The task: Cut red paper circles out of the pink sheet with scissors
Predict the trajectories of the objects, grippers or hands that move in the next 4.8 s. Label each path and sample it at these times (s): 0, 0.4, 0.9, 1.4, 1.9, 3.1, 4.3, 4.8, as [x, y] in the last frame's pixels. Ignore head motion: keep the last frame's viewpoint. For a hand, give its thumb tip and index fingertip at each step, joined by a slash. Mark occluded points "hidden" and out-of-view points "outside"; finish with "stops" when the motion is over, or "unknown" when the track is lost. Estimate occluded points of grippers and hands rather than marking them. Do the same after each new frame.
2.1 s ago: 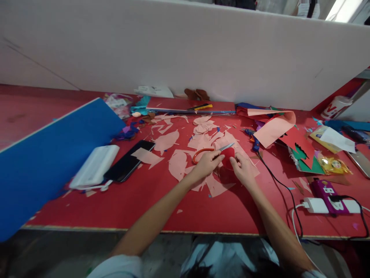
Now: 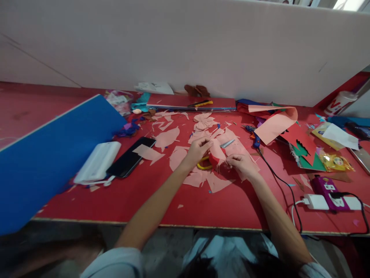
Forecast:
yellow and red handled scissors: [208, 161] [208, 161] [214, 152] [216, 152] [218, 153] [221, 149] [229, 154] [230, 154]
rounded red paper template: [213, 159] [213, 160] [216, 156] [231, 171] stops
rounded pink paper cutout: [219, 152] [219, 153] [234, 149] [244, 146] [248, 145] [256, 145] hidden [250, 148]
left hand: [213, 143]/[210, 147] [217, 147]/[212, 151] [210, 156]/[214, 151] [212, 158]/[213, 149] [212, 153]/[210, 150] [218, 155]/[220, 146] [226, 161]/[225, 150] [226, 160]/[226, 149]
right hand: [225, 160]/[226, 164] [228, 156]/[226, 162] [233, 152]/[233, 151] [242, 147]/[243, 147] [245, 146]/[247, 148] [252, 144]/[252, 147] unknown

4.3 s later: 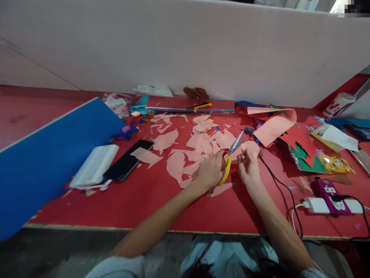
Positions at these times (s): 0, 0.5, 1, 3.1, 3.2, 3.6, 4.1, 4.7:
yellow and red handled scissors: [228, 158] [228, 157] [228, 157] [223, 153] [222, 153] [221, 158] [221, 164] [220, 162]
rounded pink paper cutout: hidden [249, 150] [251, 151] [256, 150] [256, 149] [254, 148] [239, 150] [209, 143]
left hand: [225, 163]/[224, 152] [225, 163]/[225, 152] [226, 162]/[225, 154] [223, 157]/[218, 153] [222, 156]/[216, 154] [223, 159]/[215, 158] [219, 155]/[217, 159] [212, 147]/[210, 151]

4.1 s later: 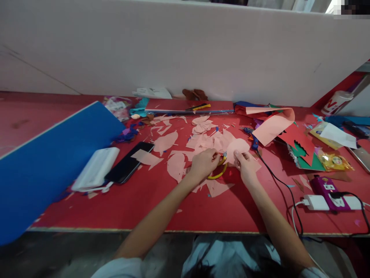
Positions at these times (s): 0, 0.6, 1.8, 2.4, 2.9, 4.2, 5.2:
yellow and red handled scissors: [220, 164] [220, 162] [220, 161] [211, 147] [206, 147] [199, 149] [199, 149]
rounded red paper template: [229, 176] [229, 176] [229, 176] [229, 176] [229, 176] [229, 176] [224, 155]
rounded pink paper cutout: [238, 150] [208, 143] hidden hidden hidden hidden hidden
long pink paper sheet: [250, 161] [250, 161] [235, 151] [243, 152] [247, 143] [252, 138] [223, 165]
left hand: [219, 155]/[216, 159] [211, 147]/[209, 152] [218, 166]/[212, 161] [208, 154]/[201, 149] [206, 151]/[196, 151] [214, 154]/[213, 158] [223, 157]/[219, 162]
right hand: [234, 151]/[236, 158] [224, 158]/[226, 164] [246, 155]/[249, 152] [248, 149]/[246, 152] [253, 144]/[250, 146] [251, 145]/[251, 139] [238, 149]/[236, 149]

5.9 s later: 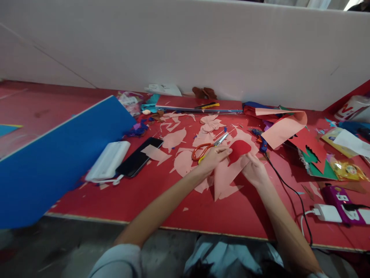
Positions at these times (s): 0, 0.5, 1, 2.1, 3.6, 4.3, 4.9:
yellow and red handled scissors: [209, 148] [209, 148] [209, 148] [213, 149] [217, 139] [219, 139] [221, 138]
rounded red paper template: [239, 150] [243, 150] [246, 148] [256, 127] [253, 120] stops
long pink paper sheet: [231, 164] [233, 165] [235, 164] [245, 142] [249, 135] stops
left hand: [233, 150]/[230, 156] [235, 149]/[230, 159] [238, 154]/[234, 146] [211, 153]/[205, 149] [215, 142]/[215, 136] [214, 141]/[219, 134] [214, 139]/[219, 134]
right hand: [246, 153]/[243, 152] [244, 153]/[242, 151] [248, 149]/[246, 149] [257, 128]/[257, 127] [258, 119]/[253, 118] stops

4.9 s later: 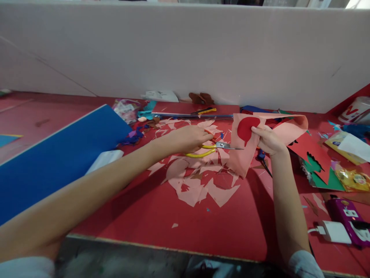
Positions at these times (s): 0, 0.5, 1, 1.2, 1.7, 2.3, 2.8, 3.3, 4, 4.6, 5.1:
yellow and red handled scissors: [213, 148] [215, 148] [219, 150] [219, 150] [219, 150] [225, 153] [224, 153] [212, 150] [207, 161] stops
rounded red paper template: [247, 128] [246, 127] [247, 127] [247, 127] [248, 127] [247, 128] [248, 127] [247, 124] [225, 140] [222, 138] [221, 136]
long pink paper sheet: [244, 145] [244, 144] [244, 144] [244, 144] [245, 145] [245, 144] [246, 144] [244, 136] [225, 150] [223, 149] [221, 151]
left hand: [208, 147]/[213, 142] [212, 151]/[218, 141] [217, 152]/[222, 142] [216, 153]/[221, 144] [215, 152]/[221, 145] [219, 155]/[224, 146] [219, 153]/[224, 148] [211, 153]/[209, 148] [213, 138]/[215, 134] [219, 138]/[218, 137] [219, 136]/[218, 133]
right hand: [251, 128]/[247, 127] [250, 127]/[246, 126] [250, 127]/[246, 125] [251, 127]/[247, 125] [251, 127]/[247, 125] [251, 128]/[247, 127] [251, 127]/[249, 127] [250, 124]/[248, 125] [226, 139]/[231, 140] [226, 137]/[225, 137] unknown

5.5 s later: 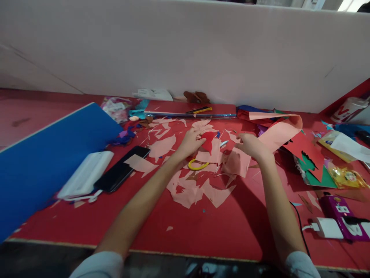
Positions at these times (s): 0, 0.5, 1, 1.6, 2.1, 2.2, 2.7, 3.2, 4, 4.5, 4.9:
rounded red paper template: [208, 141] [211, 142] [222, 154] [230, 153] [228, 154] [227, 154] [224, 149] [223, 146] [222, 145] [224, 142] [225, 140]
long pink paper sheet: [210, 152] [217, 153] [233, 160] [237, 160] [235, 161] [233, 161] [227, 158] [227, 158] [225, 155] [227, 153] [230, 151]
left hand: [205, 140]/[204, 140] [207, 141]/[203, 144] [220, 152]/[216, 153] [228, 152]/[223, 150] [226, 152]/[225, 148] [226, 151]/[224, 148] [223, 146]/[224, 142] [223, 143]/[220, 143] [224, 142]/[219, 141] [226, 145]/[219, 147] [227, 150]/[213, 152]
right hand: [238, 144]/[236, 142] [239, 148]/[238, 146] [234, 146]/[233, 146] [231, 142]/[232, 144] [229, 142]/[231, 144] [229, 141]/[230, 144] [230, 140]/[233, 144] [230, 138]/[232, 142] [230, 139]/[231, 140] [231, 137]/[231, 137] [234, 135]/[234, 136]

